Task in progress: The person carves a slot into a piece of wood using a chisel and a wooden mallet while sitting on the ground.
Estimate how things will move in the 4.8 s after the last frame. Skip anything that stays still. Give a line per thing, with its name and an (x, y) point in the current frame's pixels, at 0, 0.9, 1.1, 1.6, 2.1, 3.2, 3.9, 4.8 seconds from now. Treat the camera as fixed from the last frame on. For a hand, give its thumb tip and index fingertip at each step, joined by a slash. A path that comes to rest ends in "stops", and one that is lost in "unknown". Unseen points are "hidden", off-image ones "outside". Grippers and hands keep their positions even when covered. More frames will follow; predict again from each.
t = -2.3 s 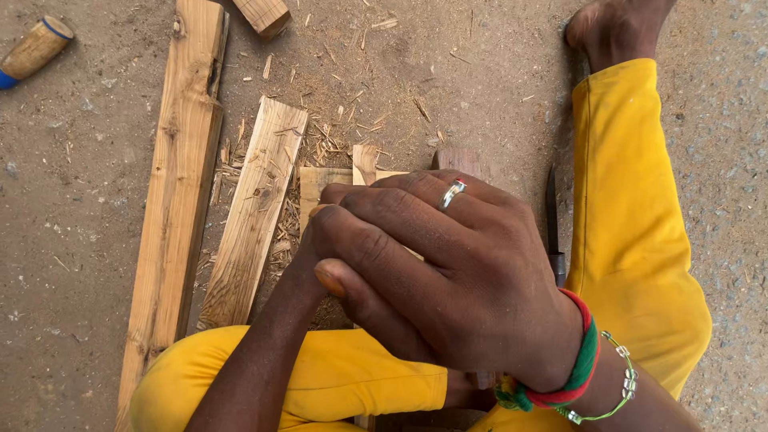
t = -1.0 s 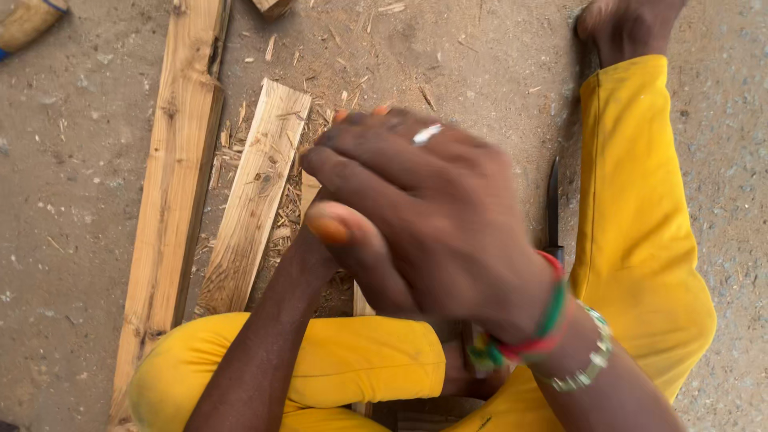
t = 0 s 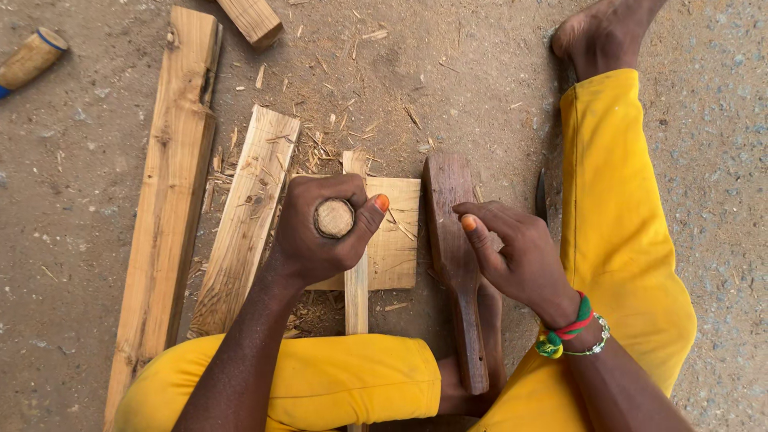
wooden-handled chisel: (335, 217) (385, 198) (392, 206) (394, 207) (395, 217) hidden hidden hidden
left hand: (380, 204)/(357, 224) (431, 195)/(396, 210) (438, 203)/(403, 215) (423, 213)/(402, 215) (425, 214)/(401, 220) (376, 228)/(389, 196) (382, 247)/(394, 204) (378, 232)/(384, 188)
right hand: (470, 219)/(462, 210) (457, 229)/(450, 215) (464, 225)/(458, 214) (468, 220)/(463, 212) (431, 230)/(426, 221) (275, 215)/(321, 242) (266, 233)/(287, 235) (291, 229)/(293, 221)

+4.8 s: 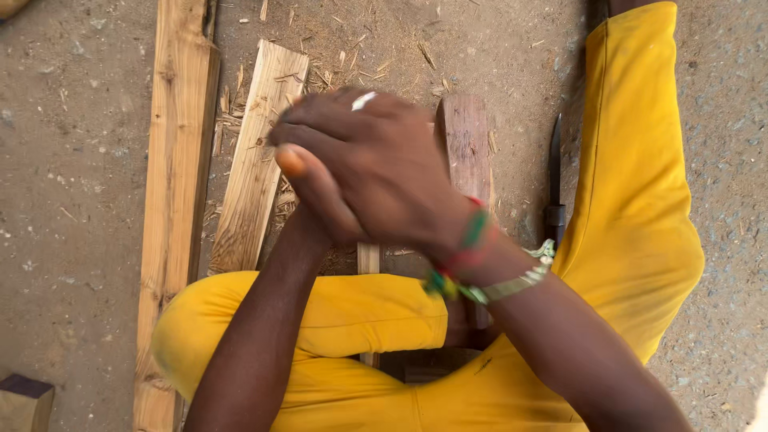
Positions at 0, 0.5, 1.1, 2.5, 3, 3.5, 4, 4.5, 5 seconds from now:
wooden-handled chisel: hidden (287, 169) hidden hidden hidden hidden (317, 183) (327, 186) (337, 188)
left hand: (393, 187)/(397, 144) (348, 149)/(336, 184) (416, 164)/(397, 174) (408, 153)/(406, 127) (395, 137)/(389, 125) (416, 173)/(414, 120) (373, 155)/(351, 187) (418, 177)/(410, 164) (403, 176)/(415, 135)
right hand: (316, 169)/(314, 168) (555, 142)/(505, 132) (376, 209)/(369, 179) (263, 122)/(298, 130) (283, 130)/(303, 132) (307, 149)/(341, 152) (479, 153)/(429, 142) (305, 166)/(294, 139) (303, 149)/(323, 159)

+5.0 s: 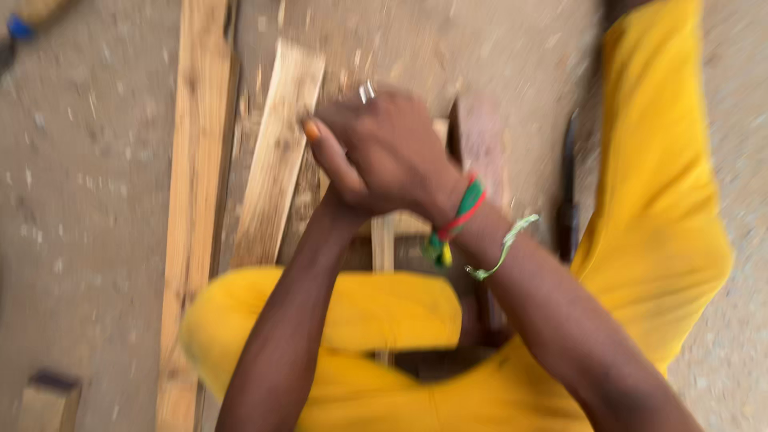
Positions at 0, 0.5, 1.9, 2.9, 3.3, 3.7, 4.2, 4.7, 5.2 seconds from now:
wooden-handled chisel: (362, 180) (370, 183) (343, 148) (290, 165) (304, 160) (297, 163) stops
left hand: (428, 169)/(440, 128) (440, 177)/(428, 166) (390, 129)/(376, 132) (297, 131)/(324, 154) (310, 129)/(334, 162) (305, 130)/(328, 161) (301, 134)/(327, 164) stops
right hand: (331, 141)/(349, 152) (411, 184)/(404, 168) (409, 151)/(403, 135) (463, 242)/(499, 182) stops

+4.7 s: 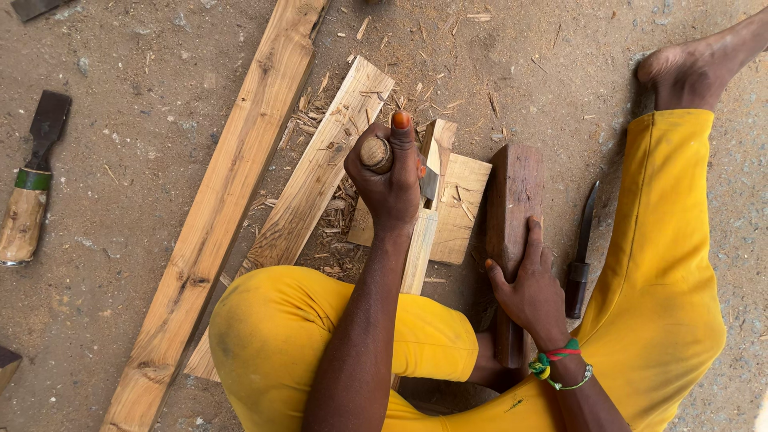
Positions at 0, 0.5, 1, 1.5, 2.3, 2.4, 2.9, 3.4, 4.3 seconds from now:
wooden-handled chisel: (376, 154) (376, 152) (379, 150) (380, 152) (404, 168) (408, 174) hidden hidden (413, 169)
left hand: (400, 123)/(405, 160) (401, 122)/(406, 160) (401, 121)/(407, 156) (405, 120)/(410, 154) (429, 134)/(420, 175) (446, 155)/(431, 173) (459, 168)/(451, 177) (457, 167)/(446, 181) (456, 149)/(439, 183)
right hand: (489, 265)/(541, 217) (489, 265)/(540, 218) (488, 266)/(539, 218) (488, 266)/(539, 219) (522, 194)/(514, 163) (465, 190)/(450, 160) (362, 181)/(391, 183) (359, 200)/(362, 177) (487, 177)/(477, 136)

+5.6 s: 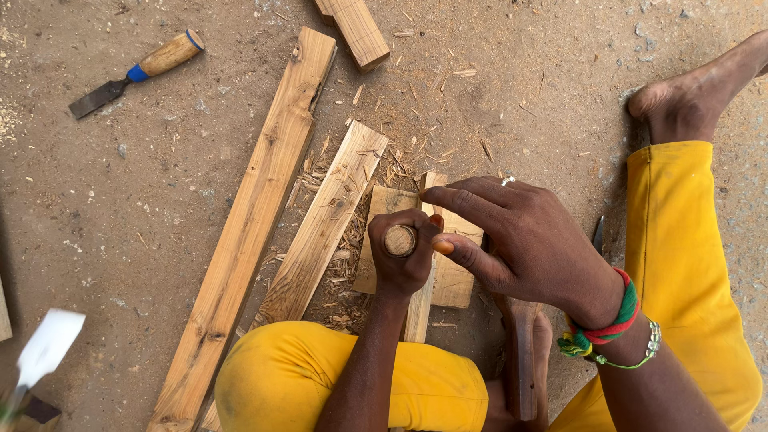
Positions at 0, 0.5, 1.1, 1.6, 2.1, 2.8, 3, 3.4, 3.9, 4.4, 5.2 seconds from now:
wooden-handled chisel: (400, 240) (398, 240) (396, 239) (390, 234) (387, 234) (388, 246) (392, 245) (383, 243) (386, 244) (386, 242) (382, 250)
left hand: (434, 221)/(428, 233) (367, 225)/(413, 200) (428, 223)/(428, 222) (424, 218)/(422, 234) (422, 218)/(420, 242) (424, 233)/(418, 231) (422, 228)/(422, 230) (423, 229)/(419, 225) (424, 229)/(421, 226) (421, 230)/(416, 224) (419, 232)/(419, 247)
right hand: (436, 246)/(426, 193) (350, 246)/(378, 251) (474, 188)/(440, 189) (524, 244)/(516, 240) (522, 247)/(515, 242) (524, 247)/(515, 241) (523, 247)/(515, 241) (525, 246)/(516, 240) (526, 246)/(517, 240) (525, 246)/(517, 241) (422, 232)/(419, 214)

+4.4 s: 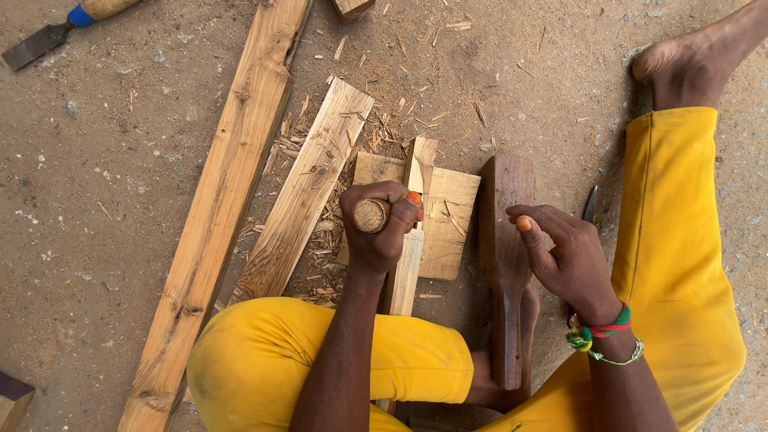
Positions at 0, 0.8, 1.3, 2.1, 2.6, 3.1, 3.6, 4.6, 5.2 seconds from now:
wooden-handled chisel: (370, 215) (365, 224) (371, 215) hidden hidden (482, 270) (528, 249) (378, 199) (395, 217)
left hand: (409, 202)/(403, 195) (406, 205)/(406, 220) (396, 213)/(394, 202) (407, 222)/(410, 214) (439, 233)/(441, 227) (518, 248)/(497, 261) (562, 254)/(528, 241) (408, 165)/(397, 206) (432, 184)/(419, 215)
right hand: (519, 219)/(511, 213) (409, 208)/(405, 187) (394, 207)/(389, 189) (224, 245)/(306, 227) (338, 229)/(377, 239) (541, 214)/(504, 203) (572, 226)/(558, 212) (492, 209)/(485, 204) (399, 246)/(402, 201)

